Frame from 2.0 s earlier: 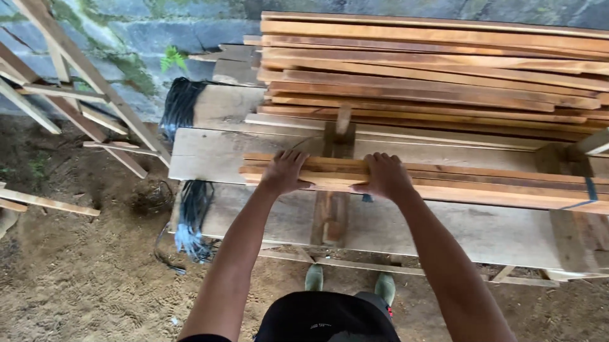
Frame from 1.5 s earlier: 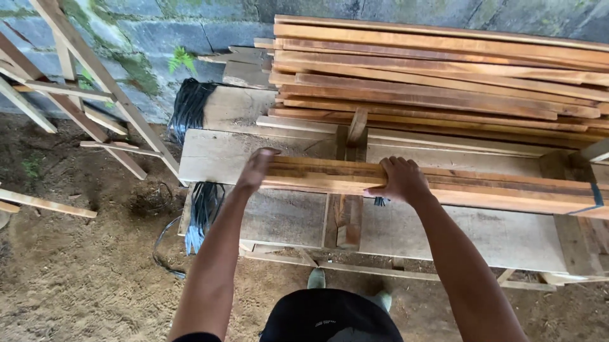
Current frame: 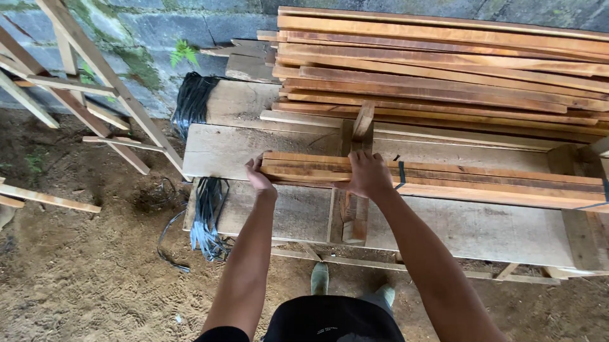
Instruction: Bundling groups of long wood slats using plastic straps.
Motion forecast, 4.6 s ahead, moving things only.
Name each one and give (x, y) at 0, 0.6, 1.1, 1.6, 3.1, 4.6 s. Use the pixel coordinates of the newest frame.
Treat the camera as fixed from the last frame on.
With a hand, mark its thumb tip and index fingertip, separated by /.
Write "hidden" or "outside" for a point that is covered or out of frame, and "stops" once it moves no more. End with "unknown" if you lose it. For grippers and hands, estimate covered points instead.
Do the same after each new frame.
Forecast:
strapped bundle of long wood slats: (504, 185) (506, 187) (507, 190) (507, 188) (480, 185) (490, 207)
left hand: (248, 157)/(265, 148) (246, 157)/(263, 151) (248, 156)/(260, 153) (280, 155)/(281, 153) (423, 193)/(410, 163) (429, 211)/(409, 180)
right hand: (336, 185)/(354, 158) (340, 188)/(355, 162) (343, 184)/(355, 163) (334, 188)/(357, 161) (498, 202)/(515, 175) (511, 222)/(514, 190)

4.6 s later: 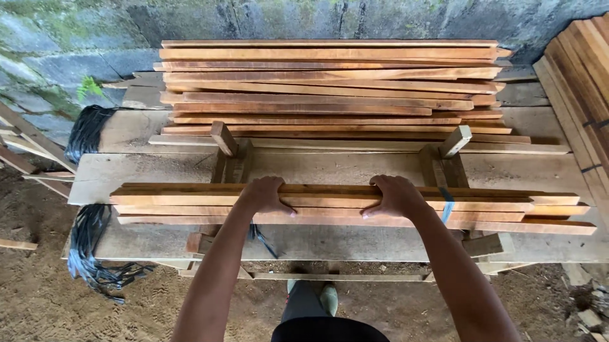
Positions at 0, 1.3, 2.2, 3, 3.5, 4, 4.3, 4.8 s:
strapped bundle of long wood slats: (350, 204) (349, 188) (348, 185) (345, 190) (342, 189) (346, 189) (347, 189) (348, 201)
left hand: (293, 213)/(282, 186) (297, 210)/(295, 173) (278, 193)/(289, 174) (283, 202)/(284, 175) (326, 205)/(326, 176) (302, 203)/(282, 178) (300, 202)/(281, 179) (305, 203)/(283, 185)
right hand: (365, 217)/(372, 186) (382, 205)/(379, 171) (391, 197)/(385, 174) (393, 205)/(390, 175) (335, 206)/(337, 176) (373, 204)/(391, 178) (373, 205)/(391, 179) (372, 206)/(389, 190)

